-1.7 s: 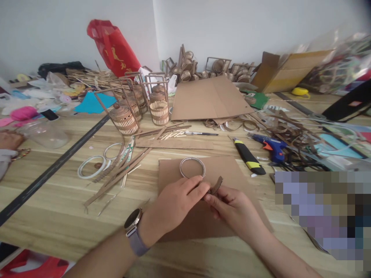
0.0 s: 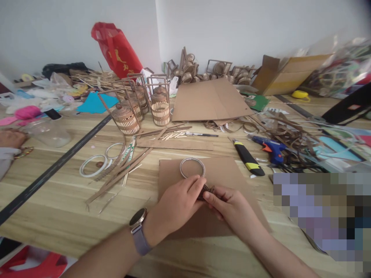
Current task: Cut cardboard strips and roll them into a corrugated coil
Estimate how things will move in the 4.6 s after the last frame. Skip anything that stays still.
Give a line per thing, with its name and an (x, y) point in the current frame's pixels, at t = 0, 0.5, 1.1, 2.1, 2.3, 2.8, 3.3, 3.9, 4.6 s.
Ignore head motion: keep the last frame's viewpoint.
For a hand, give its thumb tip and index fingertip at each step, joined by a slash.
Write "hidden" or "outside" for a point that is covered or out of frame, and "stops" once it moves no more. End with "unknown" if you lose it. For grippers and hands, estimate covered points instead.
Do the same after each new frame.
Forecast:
rolled corrugated cardboard coil: (203, 192) (203, 192) (191, 184) (193, 205) (194, 206) (194, 205) (194, 206) (194, 205) (194, 202)
thin white tape roll: (192, 168) (192, 168) (192, 168) (201, 177) (203, 177) (202, 175) (201, 176) (200, 175) (196, 173)
left hand: (203, 197)/(207, 182) (201, 197)/(208, 180) (196, 193)/(199, 175) (202, 231)/(202, 204) (203, 231)/(203, 204) (202, 230)/(203, 203) (200, 230)/(203, 204) (200, 229)/(203, 202) (200, 220)/(199, 198)
right hand: (201, 191)/(213, 209) (201, 191)/(212, 209) (213, 181)/(205, 179) (215, 183)/(216, 164) (221, 180)/(221, 166) (225, 182)/(217, 174) (235, 176)/(227, 172) (223, 176)/(221, 165) (230, 173)/(227, 165)

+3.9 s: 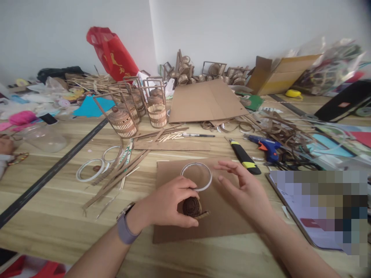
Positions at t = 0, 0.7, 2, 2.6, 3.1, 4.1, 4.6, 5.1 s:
rolled corrugated cardboard coil: (192, 206) (191, 203) (194, 200) (201, 191) (202, 193) (203, 199) stops
small piece of white tape: hidden hidden (238, 163) (213, 191) (210, 193) stops
left hand: (198, 230)/(200, 203) (198, 221)/(197, 198) (204, 222)/(202, 197) (211, 207)/(209, 183) (215, 211)/(210, 183) (216, 220)/(208, 190) (217, 223)/(209, 193) (217, 222)/(208, 194)
right hand: (219, 176)/(217, 165) (227, 172)/(223, 165) (233, 164)/(244, 161) (217, 188)/(218, 180) (214, 188)/(217, 181) (212, 198)/(215, 176) (213, 201)/(212, 177) (213, 201)/(212, 186)

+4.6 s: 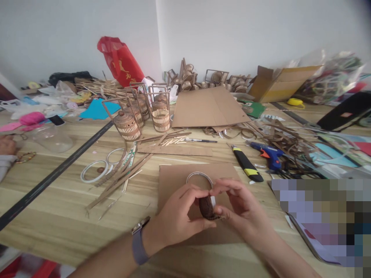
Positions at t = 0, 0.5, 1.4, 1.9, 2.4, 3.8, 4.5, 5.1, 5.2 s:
rolled corrugated cardboard coil: (206, 206) (206, 207) (201, 200) (201, 200) (201, 202) (201, 202) (199, 200) (203, 203) (203, 203)
small piece of white tape: (213, 201) (212, 200) (206, 195) (206, 194) (205, 194) (205, 194) (204, 194) (206, 196) (206, 196)
left hand: (219, 229)/(212, 198) (219, 228)/(211, 199) (198, 204)/(207, 192) (200, 207)/(206, 193) (199, 206)/(206, 194) (197, 208)/(205, 193) (197, 204)/(203, 192) (199, 208)/(203, 195) (199, 208)/(204, 195)
right hand: (215, 206)/(215, 183) (216, 207)/(215, 192) (211, 197)/(208, 200) (212, 199)/(205, 201) (212, 200)/(205, 202) (211, 199)/(204, 201) (211, 200)/(205, 200) (213, 198)/(208, 203) (213, 197)/(209, 204)

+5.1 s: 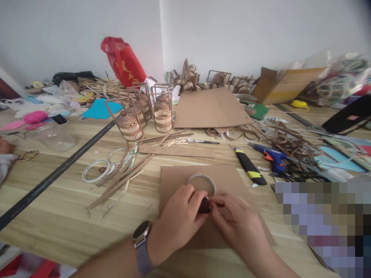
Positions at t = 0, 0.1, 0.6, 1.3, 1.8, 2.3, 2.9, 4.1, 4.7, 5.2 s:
rolled corrugated cardboard coil: (205, 205) (205, 205) (203, 204) (206, 209) (204, 205) (200, 199) (205, 203) (207, 204) (125, 165) (123, 164)
small piece of white tape: (208, 198) (208, 198) (208, 198) (214, 199) (261, 171) hidden hidden hidden hidden hidden
left hand: (200, 210)/(206, 197) (201, 211)/(206, 198) (199, 209)/(204, 198) (205, 219)/(213, 198) (207, 219)/(209, 198) (203, 210)/(205, 190) (205, 214)/(212, 194) (212, 213)/(215, 199) (137, 167)/(132, 169) (133, 165)/(124, 171)
right hand: (215, 201)/(210, 206) (215, 200)/(212, 207) (213, 202)/(208, 206) (223, 197)/(222, 204) (267, 172)/(263, 172) (230, 205)/(232, 204) (221, 205)/(219, 210) (215, 204)/(222, 210) (209, 211)/(212, 217) (210, 214)/(212, 219)

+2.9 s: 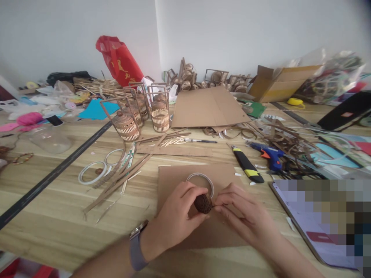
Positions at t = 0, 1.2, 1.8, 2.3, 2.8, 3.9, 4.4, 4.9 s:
rolled corrugated cardboard coil: (203, 203) (204, 203) (122, 166) (120, 165) (116, 167) (210, 220) (202, 203) (201, 207)
long corrugated cardboard strip: hidden hidden hidden hidden (130, 172) (215, 193) (250, 204) (259, 211)
left hand: (203, 213)/(209, 193) (209, 212)/(213, 199) (134, 168)/(129, 170) (130, 166)/(120, 173) (129, 164)/(120, 179) (223, 246)/(218, 205) (206, 204)/(215, 195) (200, 200)/(211, 205)
right hand: (218, 204)/(216, 209) (212, 203)/(219, 209) (207, 211)/(209, 217) (207, 213)/(210, 218) (206, 214)/(209, 221) (218, 198)/(208, 179) (228, 193)/(218, 188) (218, 209)/(208, 198)

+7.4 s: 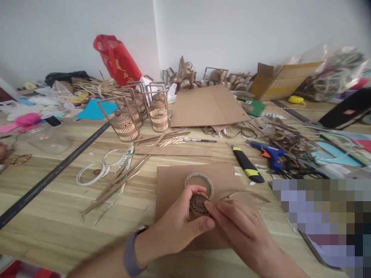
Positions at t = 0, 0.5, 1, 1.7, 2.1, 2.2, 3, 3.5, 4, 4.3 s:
rolled corrugated cardboard coil: (200, 205) (202, 218) (199, 205) (200, 200) (202, 210) (202, 210) (193, 197) (201, 204) (201, 209) (201, 209)
long corrugated cardboard strip: (239, 193) (225, 186) (233, 185) (232, 185) (220, 185) (222, 186) (252, 206) (261, 221) (245, 240) (248, 236)
left hand: (216, 222)/(207, 193) (212, 236)/(213, 197) (217, 220)/(205, 191) (214, 215)/(204, 189) (216, 230)/(211, 194) (217, 231)/(210, 193) (203, 211)/(200, 188) (208, 221)/(209, 191) (214, 229)/(211, 195) (216, 234)/(212, 196)
right hand: (218, 217)/(202, 206) (222, 219)/(207, 211) (220, 217)/(201, 207) (223, 216)/(204, 203) (220, 215)/(206, 208) (221, 216)/(207, 207) (219, 217)/(215, 214) (211, 217)/(207, 208) (211, 220)/(207, 215) (210, 218)/(207, 214)

